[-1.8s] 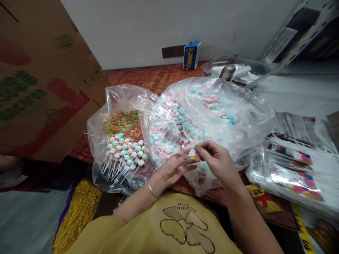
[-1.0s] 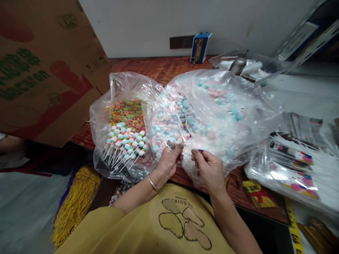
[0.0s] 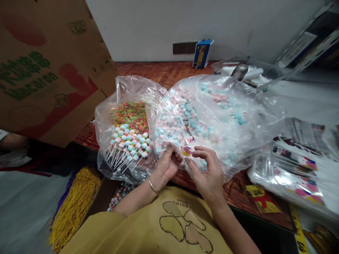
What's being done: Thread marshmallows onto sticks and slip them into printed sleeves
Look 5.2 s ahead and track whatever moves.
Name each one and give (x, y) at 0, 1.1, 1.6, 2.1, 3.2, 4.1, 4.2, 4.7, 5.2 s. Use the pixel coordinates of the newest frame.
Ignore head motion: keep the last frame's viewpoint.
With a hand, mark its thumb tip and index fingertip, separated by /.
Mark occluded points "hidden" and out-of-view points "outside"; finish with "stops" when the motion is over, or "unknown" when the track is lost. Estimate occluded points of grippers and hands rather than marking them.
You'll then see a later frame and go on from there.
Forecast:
clear printed candy sleeve: (177, 150) (177, 151) (139, 162) (93, 175) (149, 150) (155, 151) (156, 151) (161, 147) (166, 143)
pastel marshmallow skewer: hidden hidden hidden hidden (178, 160) (184, 163) (185, 163) (182, 163) (182, 161)
left hand: (173, 142)/(173, 147) (175, 142)/(173, 149) (132, 155)/(133, 161) (82, 171)/(92, 174) (146, 143)/(146, 150) (154, 146)/(151, 148) (155, 147)/(153, 148) (163, 143)/(162, 143) (173, 135)/(170, 140)
right hand: (188, 157)/(192, 155) (184, 164)/(182, 152) (159, 155)/(155, 150) unknown

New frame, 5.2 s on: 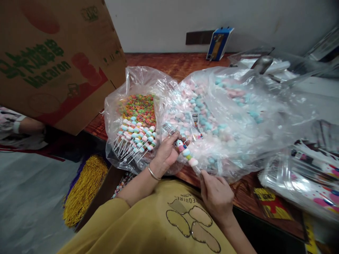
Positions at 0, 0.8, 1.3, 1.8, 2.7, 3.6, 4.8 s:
clear printed candy sleeve: (174, 138) (186, 133) (191, 136) (191, 140) (194, 140) (202, 140) (191, 145)
pastel marshmallow skewer: (189, 157) (194, 149) (196, 151) (194, 148) (196, 145) (202, 145) (193, 147)
left hand: (182, 130)/(178, 134) (187, 130)/(188, 131) (202, 131)/(201, 134) (199, 129)/(197, 132) (210, 145)/(204, 141) (205, 150)/(206, 149) (212, 159)/(201, 158)
right hand: (200, 177)/(196, 172) (201, 170)/(197, 168) (200, 167)/(196, 164) (199, 166)/(195, 167) (204, 162)/(199, 165) (211, 167)/(205, 166) (211, 159)/(207, 165)

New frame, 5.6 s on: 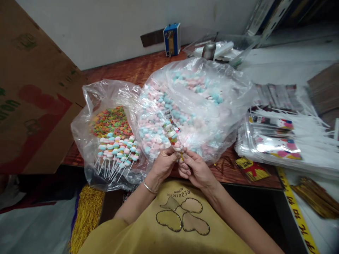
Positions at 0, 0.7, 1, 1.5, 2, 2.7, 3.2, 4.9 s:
clear printed candy sleeve: (172, 136) (181, 140) (178, 142) (206, 144) (207, 140) (197, 131) (206, 136) (185, 177)
pastel marshmallow skewer: (174, 139) (182, 144) (179, 145) (203, 145) (204, 142) (195, 135) (203, 137) (185, 175)
gold twist tie: hidden (219, 165) (220, 164) (212, 163) (195, 148) (192, 146) (195, 146) (184, 160)
left hand: (182, 154)/(184, 153) (190, 158)/(187, 157) (188, 159)/(184, 157) (189, 150)/(193, 153) (188, 151)/(193, 146) (194, 146)/(189, 146) (190, 149)/(193, 146) (177, 157)/(189, 164)
right hand: (182, 156)/(181, 159) (220, 168)/(217, 164) (221, 161)/(222, 164) (217, 162)/(215, 161) (200, 150)/(201, 151) (196, 146)/(195, 146) (192, 147)/(193, 152) (187, 157)/(187, 162)

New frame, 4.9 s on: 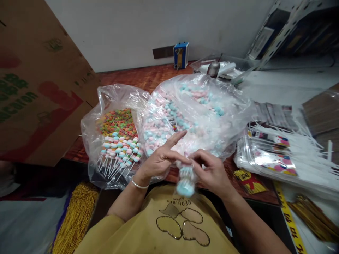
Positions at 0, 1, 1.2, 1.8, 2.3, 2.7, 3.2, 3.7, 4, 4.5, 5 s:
clear printed candy sleeve: (186, 179) (93, 235) hidden hidden hidden hidden hidden hidden hidden hidden hidden
pastel marshmallow skewer: (186, 178) (96, 232) hidden hidden hidden hidden hidden hidden hidden hidden hidden
clear printed candy sleeve: (174, 124) (174, 124) (174, 124) (173, 129) (172, 130) (164, 142) (167, 143) (163, 145) (164, 144) (165, 145) (167, 144)
left hand: (180, 160)/(191, 167) (55, 206)/(67, 205) (108, 172)/(117, 171) (163, 136)/(166, 132) (172, 142)/(172, 140) (169, 140)/(169, 139) (172, 142)/(171, 146) (162, 139)/(165, 147) (162, 140)/(163, 146) (169, 142)/(167, 147) (171, 142)/(167, 147)
right hand: (189, 161)/(189, 166) (117, 215)/(113, 216) (135, 209)/(138, 208) (176, 138)/(180, 135) (178, 140)/(175, 137) (183, 148)/(188, 129) (178, 147)/(181, 151) (189, 141)/(183, 153) (182, 151)/(177, 146) (176, 148)/(175, 148) (177, 148)/(177, 150)

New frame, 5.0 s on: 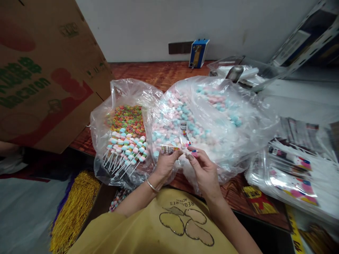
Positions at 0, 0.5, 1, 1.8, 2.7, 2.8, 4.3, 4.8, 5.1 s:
clear printed candy sleeve: (179, 151) (182, 151) (183, 150) (181, 149) (96, 166) (73, 177) (149, 148) (157, 148) (158, 144)
left hand: (183, 149)/(177, 152) (186, 150)/(182, 152) (187, 148)/(182, 152) (180, 144)/(180, 148) (94, 162)/(101, 162) (75, 173)/(84, 171) (150, 141)/(148, 144) (158, 141)/(156, 142) (161, 137)/(161, 140)
right hand: (189, 156)/(188, 158) (191, 156)/(188, 158) (197, 153)/(191, 150) (183, 159)/(180, 153) (149, 164)/(144, 160) (138, 165)/(135, 164) (200, 181)/(192, 176) (204, 180)/(198, 175) (195, 180)/(190, 177)

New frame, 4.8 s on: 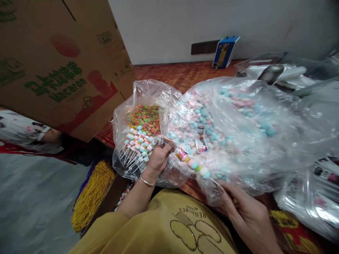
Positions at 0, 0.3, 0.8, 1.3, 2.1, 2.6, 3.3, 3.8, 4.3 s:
clear printed candy sleeve: (172, 148) (173, 145) (182, 145) (187, 146) (188, 151) (193, 153) (193, 149) stops
pastel marshmallow skewer: (197, 167) (193, 166) (194, 167) (195, 162) (194, 163) (196, 163) (197, 159) (196, 160) (197, 156)
left hand: (173, 142)/(171, 143) (177, 138)/(176, 141) (186, 136)/(187, 138) (190, 138)/(192, 140) (193, 135)/(191, 138) (198, 142)/(201, 143) (203, 144)/(201, 142) (187, 132)/(198, 139) (198, 136)/(201, 138)
right hand: (221, 191)/(213, 184) (210, 189)/(204, 185) (207, 189)/(199, 186) (204, 184)/(202, 181) (198, 179)/(196, 176) (201, 172)/(197, 179) (204, 172)/(200, 173) (204, 178)/(200, 185) (206, 173)/(200, 178)

